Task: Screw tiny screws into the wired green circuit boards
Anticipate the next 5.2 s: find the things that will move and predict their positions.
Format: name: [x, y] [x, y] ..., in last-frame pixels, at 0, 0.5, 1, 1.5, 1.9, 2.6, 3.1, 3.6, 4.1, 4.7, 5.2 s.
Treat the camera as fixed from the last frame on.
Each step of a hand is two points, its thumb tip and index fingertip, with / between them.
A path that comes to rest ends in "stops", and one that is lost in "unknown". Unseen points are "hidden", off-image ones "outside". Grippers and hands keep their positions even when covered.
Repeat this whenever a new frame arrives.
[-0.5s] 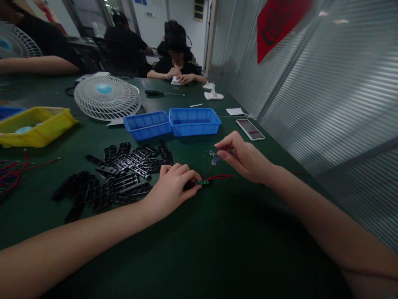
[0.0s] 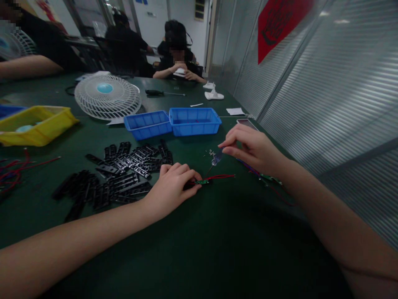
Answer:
small screwdriver with clear blue handle: [216, 160] [221, 164] [216, 160] [217, 161] [220, 163] [218, 161] [214, 161] [217, 167] [222, 166] [219, 164] [218, 165]
right hand: [226, 152]/[223, 150] [226, 154]/[225, 161] [223, 154]/[224, 149] [226, 156]/[227, 152] [224, 151]/[232, 157] [220, 154]/[219, 149] [220, 157]/[207, 144] [219, 163]/[227, 160] [221, 156]/[226, 161] [220, 164]/[221, 159] [225, 159]/[212, 155]

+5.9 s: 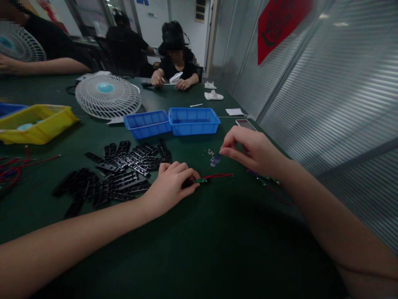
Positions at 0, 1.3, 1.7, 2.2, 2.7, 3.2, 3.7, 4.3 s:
small screwdriver with clear blue handle: [215, 161] [216, 156] [219, 159] [217, 162] [212, 157] [224, 163] [217, 165] [214, 169]
right hand: [223, 154]/[224, 151] [229, 147]/[220, 146] [221, 147]/[230, 154] [221, 155]/[216, 150] [221, 152]/[215, 147] [221, 150]/[234, 160] [220, 162]/[214, 153] [218, 166]/[212, 159]

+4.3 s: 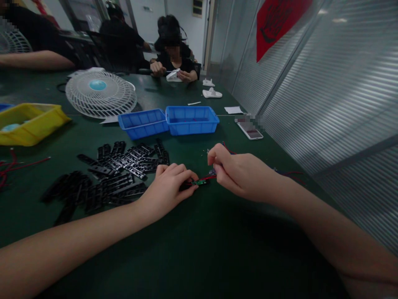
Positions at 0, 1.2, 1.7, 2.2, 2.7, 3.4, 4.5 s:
small screwdriver with clear blue handle: [213, 172] [216, 161] [212, 165] [210, 169] [211, 168] [213, 165] [211, 160]
right hand: [217, 168]/[211, 162] [226, 139]/[219, 168] [214, 153]/[216, 174] [210, 156]/[215, 177] [218, 164]/[215, 160] [218, 158]/[222, 160] [222, 155]/[220, 150]

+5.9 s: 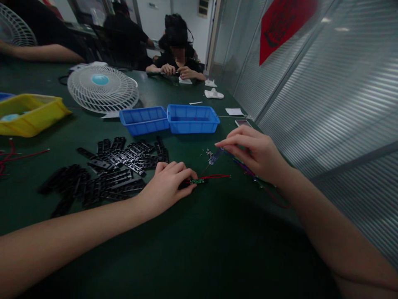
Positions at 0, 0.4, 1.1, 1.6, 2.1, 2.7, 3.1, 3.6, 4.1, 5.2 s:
small screwdriver with clear blue handle: [213, 158] [215, 160] [218, 163] [212, 161] [218, 168] [214, 166] [211, 159] [218, 165] [217, 163] [220, 162]
right hand: [230, 149]/[216, 145] [226, 153]/[221, 148] [224, 157]/[214, 154] [226, 157]/[214, 150] [219, 156]/[229, 162] [219, 162]/[216, 155] [226, 154]/[215, 149] [220, 154]/[229, 162] [224, 154]/[211, 148] [223, 150]/[234, 160]

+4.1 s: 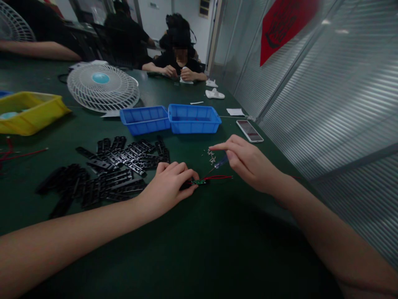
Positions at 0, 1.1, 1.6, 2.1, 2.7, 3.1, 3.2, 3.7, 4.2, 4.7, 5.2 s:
small screwdriver with clear blue handle: [220, 164] [222, 162] [219, 166] [213, 160] [222, 167] [219, 165] [215, 164] [214, 162] [222, 172] [215, 162] [214, 159]
right hand: [227, 155]/[214, 149] [226, 151]/[237, 161] [226, 159]/[214, 155] [228, 155]/[218, 149] [223, 154]/[233, 165] [224, 157]/[217, 151] [221, 160]/[219, 151] [226, 156]/[219, 151] [222, 160]/[234, 170] [222, 157]/[221, 148] [225, 151]/[221, 146]

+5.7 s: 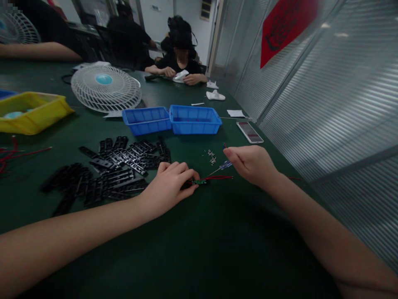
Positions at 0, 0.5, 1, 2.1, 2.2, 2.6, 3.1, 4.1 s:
small screwdriver with clear blue handle: [224, 166] [217, 161] [216, 162] [215, 160] [217, 160] [223, 168] [219, 160] [223, 164]
right hand: [226, 153]/[235, 164] [223, 156]/[223, 148] [224, 154]/[227, 152] [226, 152]/[223, 149] [225, 152]/[226, 151] [224, 155]/[234, 163] [225, 154]/[222, 148] [227, 155]/[228, 163]

